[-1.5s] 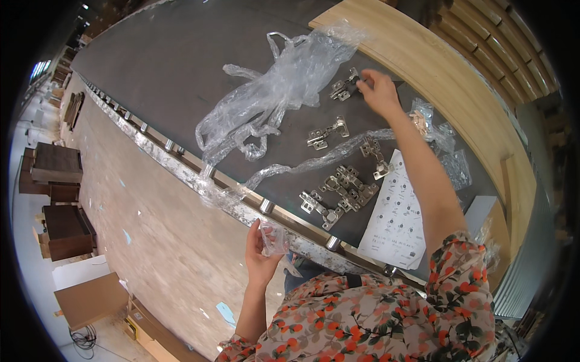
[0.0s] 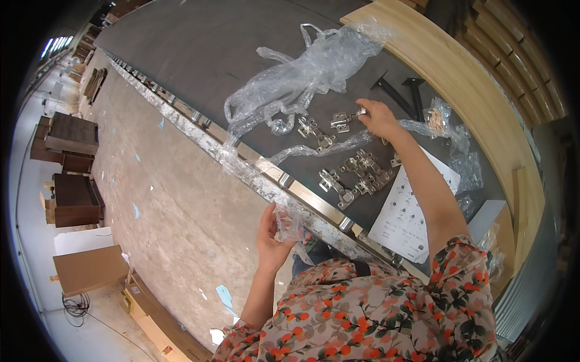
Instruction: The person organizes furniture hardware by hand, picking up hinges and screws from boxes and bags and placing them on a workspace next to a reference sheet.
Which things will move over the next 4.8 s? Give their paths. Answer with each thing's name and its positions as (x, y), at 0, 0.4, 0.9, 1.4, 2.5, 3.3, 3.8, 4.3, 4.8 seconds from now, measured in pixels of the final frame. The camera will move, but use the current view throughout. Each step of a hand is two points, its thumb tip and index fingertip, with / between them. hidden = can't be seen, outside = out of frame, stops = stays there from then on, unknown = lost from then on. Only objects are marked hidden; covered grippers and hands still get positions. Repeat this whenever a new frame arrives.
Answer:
small clear plastic bag: (288, 223) (285, 223) (283, 221) (306, 219) (297, 236) (293, 224) (287, 184) (288, 164) (283, 179)
silver cabinet hinge: (348, 119) (346, 96) (341, 110) stops
left hand: (301, 233)/(273, 204) (298, 233)/(270, 204) (297, 231)/(271, 201) (319, 232)/(299, 193) (311, 247)/(289, 210) (305, 234)/(283, 198) (298, 198)/(281, 163) (296, 179)/(283, 144) (293, 192)/(274, 159)
right hand: (360, 115)/(360, 104) (357, 110)/(359, 102) (421, 138)/(422, 133) (423, 244)/(426, 239) (417, 234)/(421, 228) (389, 239)/(391, 238) (387, 194)/(388, 189) (368, 191)/(370, 184) (368, 193)/(371, 179)

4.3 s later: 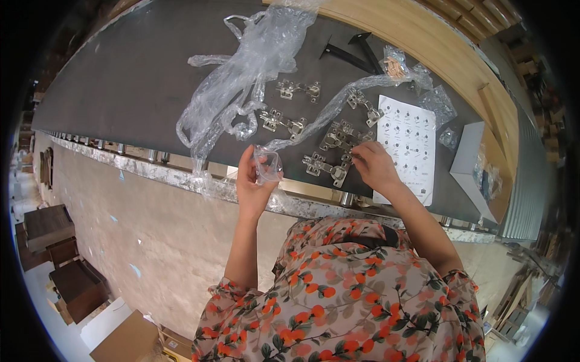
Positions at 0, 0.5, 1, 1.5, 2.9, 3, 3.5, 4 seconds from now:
small clear plastic bag: (267, 166) (269, 183) (278, 207) (281, 193) (281, 193) (280, 192) (282, 190) (272, 194)
silver cabinet hinge: (340, 143) (340, 143) (340, 146) (343, 140) (360, 141) (363, 144) (355, 155) (339, 150)
left hand: (282, 177)/(253, 147) (285, 192)/(251, 166) (295, 214)/(258, 190) (297, 202)/(264, 175) (296, 201)/(263, 175) (296, 201)/(262, 175) (296, 200)/(263, 173) (288, 199)/(254, 177)
right hand: (357, 160)/(356, 152) (357, 162)/(355, 147) (358, 159)/(355, 144) (358, 150)/(354, 146) (379, 150)/(384, 147) (380, 152)/(385, 150) (364, 151)/(368, 145) (334, 132)/(334, 127)

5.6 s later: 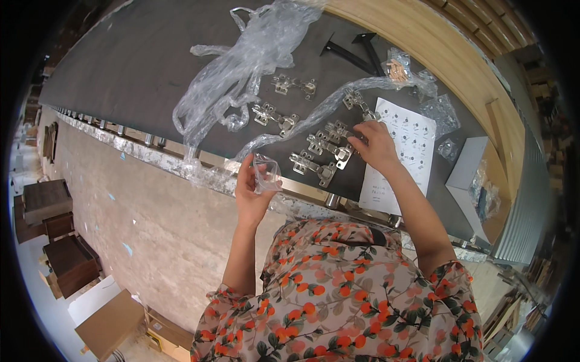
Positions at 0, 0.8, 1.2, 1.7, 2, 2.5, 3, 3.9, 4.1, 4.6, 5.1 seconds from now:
small clear plastic bag: (266, 175) (270, 169) (271, 168) (267, 170) (266, 169) (264, 168) (260, 173) (264, 157) (266, 155) (265, 161) (264, 167)
left hand: (281, 184)/(253, 155) (283, 180)/(256, 151) (285, 179)/(257, 152) (281, 180)/(252, 152) (280, 179)/(252, 151) (278, 180)/(249, 152) (273, 182)/(245, 155) (277, 168)/(250, 140) (280, 166)/(251, 138) (279, 172)/(252, 143) (278, 177)/(251, 148)
right hand: (351, 140)/(356, 130) (363, 109)/(365, 99) (315, 94)/(313, 81) (307, 93)/(305, 85) (308, 91)/(309, 82) (283, 125)/(288, 114) (358, 116)/(358, 113) (355, 156)/(354, 148) (358, 153)/(357, 145) (390, 139)/(386, 135) (357, 146)/(353, 145)

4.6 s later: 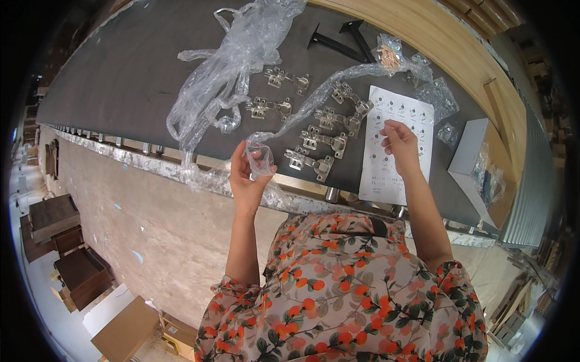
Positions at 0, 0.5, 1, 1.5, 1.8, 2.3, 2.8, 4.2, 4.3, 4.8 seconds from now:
right hand: (386, 127)/(382, 124) (352, 137)/(350, 136) (353, 144)/(349, 143) (330, 174)/(329, 167) (325, 186)/(323, 169) (326, 182)/(324, 169) (326, 182)/(325, 170) (344, 129)/(344, 115) (344, 130)/(344, 116) (347, 148)/(349, 135)

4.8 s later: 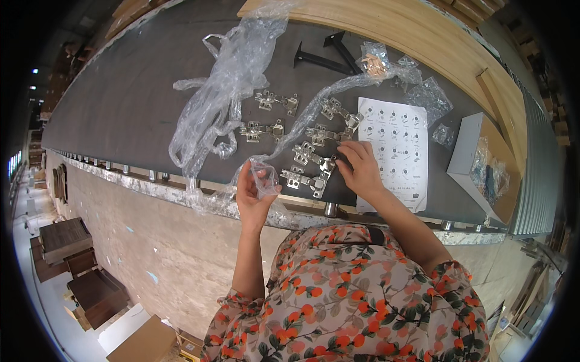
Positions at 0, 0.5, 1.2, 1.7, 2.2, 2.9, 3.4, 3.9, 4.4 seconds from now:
silver cabinet hinge: (314, 157) (314, 157) (313, 157) (310, 154) (334, 145) (322, 152) (313, 155) stops
right hand: (341, 162)/(341, 150) (325, 192)/(325, 188) (331, 172)/(332, 158) (322, 164)/(321, 151) (345, 149)/(341, 143) (333, 157)/(332, 149) (331, 158)/(330, 144) outside/(480, 351) outside

